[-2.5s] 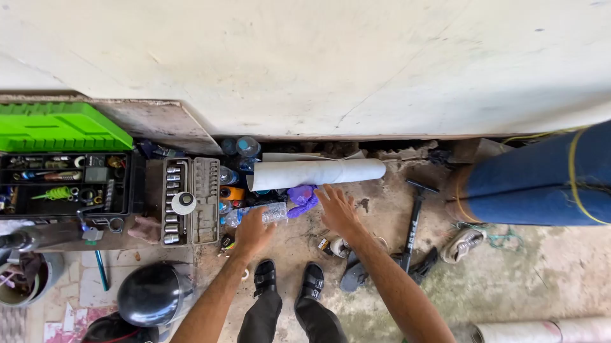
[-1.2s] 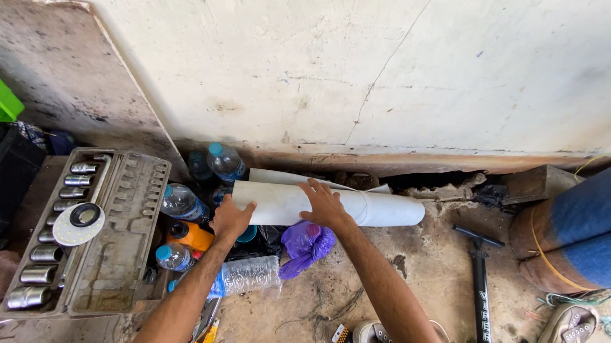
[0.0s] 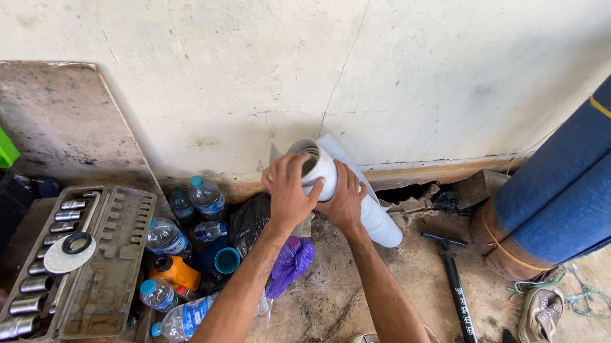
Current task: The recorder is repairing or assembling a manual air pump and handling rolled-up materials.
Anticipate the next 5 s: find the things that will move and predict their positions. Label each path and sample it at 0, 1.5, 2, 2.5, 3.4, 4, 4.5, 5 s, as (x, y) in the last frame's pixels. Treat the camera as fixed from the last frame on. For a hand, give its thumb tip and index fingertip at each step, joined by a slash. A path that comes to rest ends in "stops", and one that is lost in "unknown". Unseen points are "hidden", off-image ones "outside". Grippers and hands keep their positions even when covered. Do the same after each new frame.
white rolled-up sheet: (346, 193) (360, 214) (346, 208) (312, 189) (307, 159) (291, 128) (290, 129) (283, 127)
left hand: (323, 183)/(306, 157) (368, 216)/(339, 160) (357, 222)/(324, 166) (309, 192)/(276, 157) (315, 193)/(283, 153) (318, 195)/(283, 154) (307, 197)/(282, 151) (297, 198)/(287, 160)
right hand: (309, 199)/(339, 161) (360, 195)/(411, 165) (350, 196)/(390, 157) (353, 236)/(365, 197) (332, 238)/(350, 182) (338, 206)/(361, 161) (347, 194)/(347, 175) (349, 195)/(348, 180)

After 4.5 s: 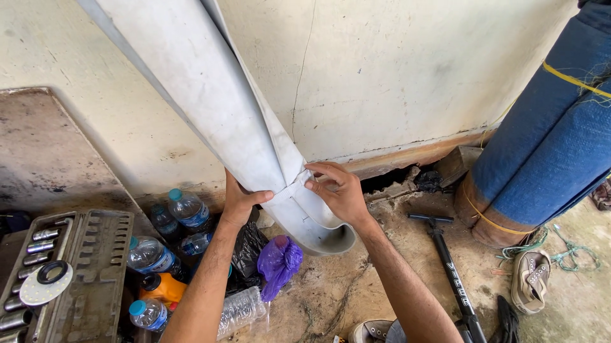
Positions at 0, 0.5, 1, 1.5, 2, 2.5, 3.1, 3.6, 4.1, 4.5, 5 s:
white rolled-up sheet: (246, 129) (239, 127) (240, 128) (249, 131) (253, 132) (254, 132) (264, 130) (274, 118) (293, 122) stops
left hand: (269, 194)/(242, 152) (259, 197)/(251, 160) (261, 195)/(256, 156) (265, 202)/(259, 159) (269, 200)/(256, 158) (274, 195)/(257, 157) (285, 192)/(261, 152) (303, 182)/(274, 146) (317, 182)/(270, 147) (316, 175)/(270, 143) (320, 174)/(270, 143)
right hand: (307, 185)/(305, 166) (308, 186)/(305, 171) (302, 189)/(296, 178) (317, 175)/(314, 171) (328, 164)/(321, 165) (352, 156)/(344, 158) (342, 162)/(338, 162) (353, 175)/(349, 170) (356, 179)/(352, 170) (355, 191)/(342, 187) (345, 185)/(335, 182)

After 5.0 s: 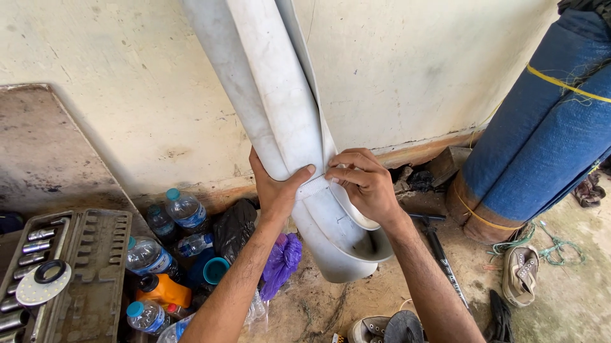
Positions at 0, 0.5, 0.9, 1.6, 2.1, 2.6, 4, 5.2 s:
white rolled-up sheet: (285, 119) (286, 118) (288, 116) (296, 124) (323, 160) (324, 186) stops
left hand: (311, 169)/(262, 141) (317, 165)/(261, 140) (316, 165)/(259, 140) (320, 178)/(270, 147) (340, 213)/(305, 179) (333, 234)/(308, 199) (338, 253)/(332, 241) (336, 247)/(329, 244)
right hand: (336, 179)/(326, 176) (340, 167)/(334, 158) (337, 170)/(332, 161) (347, 176)/(342, 171) (362, 214)/(359, 210) (351, 234)/(348, 232) (357, 245)/(354, 241) (341, 243)/(337, 238)

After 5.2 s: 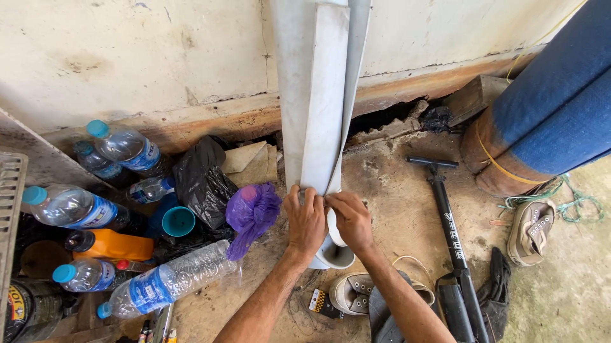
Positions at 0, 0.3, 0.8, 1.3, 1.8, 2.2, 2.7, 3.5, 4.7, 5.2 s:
left hand: (326, 206)/(317, 202) (320, 205)/(316, 201) (318, 209)/(313, 204) (323, 214)/(313, 201) (321, 208)/(315, 202) (323, 207)/(315, 202) (327, 210)/(314, 202) (334, 218)/(309, 205) (332, 214)/(307, 199) (332, 214)/(305, 198)
right hand: (332, 202)/(328, 196) (333, 200)/(329, 196) (325, 203)/(329, 205) (327, 207)/(325, 206) (328, 200)/(331, 196) (334, 198)/(333, 192) (338, 194)/(346, 180) (365, 194)/(360, 197) (340, 204)/(335, 197) (328, 200)/(324, 200)

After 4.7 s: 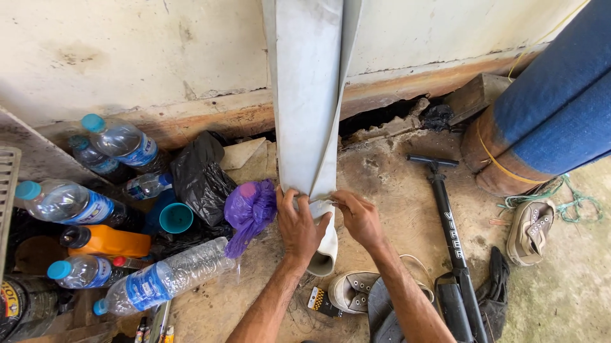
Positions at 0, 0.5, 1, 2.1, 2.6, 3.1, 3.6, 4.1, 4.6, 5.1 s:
left hand: (331, 212)/(305, 197) (331, 212)/(304, 196) (319, 207)/(314, 199) (299, 196)/(297, 198) (308, 215)/(307, 202) (303, 216)/(297, 202) (305, 212)/(297, 199) (304, 212)/(297, 200) (302, 214)/(297, 202) (310, 214)/(310, 202)
right hand: (339, 202)/(334, 194) (327, 198)/(323, 198) (325, 197)/(324, 194) (312, 200)/(311, 194) (323, 198)/(322, 192) (319, 203)/(316, 198) (324, 205)/(313, 196) (319, 207)/(310, 200) (317, 209)/(312, 202) (317, 205)/(315, 199)

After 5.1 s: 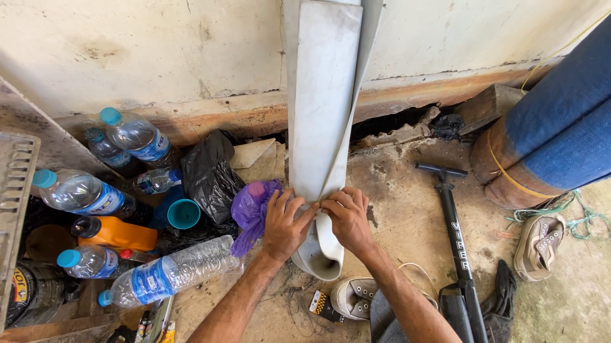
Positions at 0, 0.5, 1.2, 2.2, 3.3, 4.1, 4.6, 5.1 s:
white rolled-up sheet: (319, 138) (318, 139) (318, 141) (320, 138) (329, 139) (437, 163) outside outside
left hand: (315, 218)/(316, 206) (316, 212)/(315, 204) (315, 214)/(309, 207) (315, 207)/(305, 187) (327, 189)/(299, 149) (381, 223)/(372, 154) (463, 304)/(473, 220) outside/(536, 296)
right hand: (323, 210)/(322, 204) (326, 209)/(325, 204) (323, 209)/(319, 203) (325, 206)/(332, 191) (317, 206)/(356, 163) (384, 243)/(444, 198) (551, 308)/outside outside

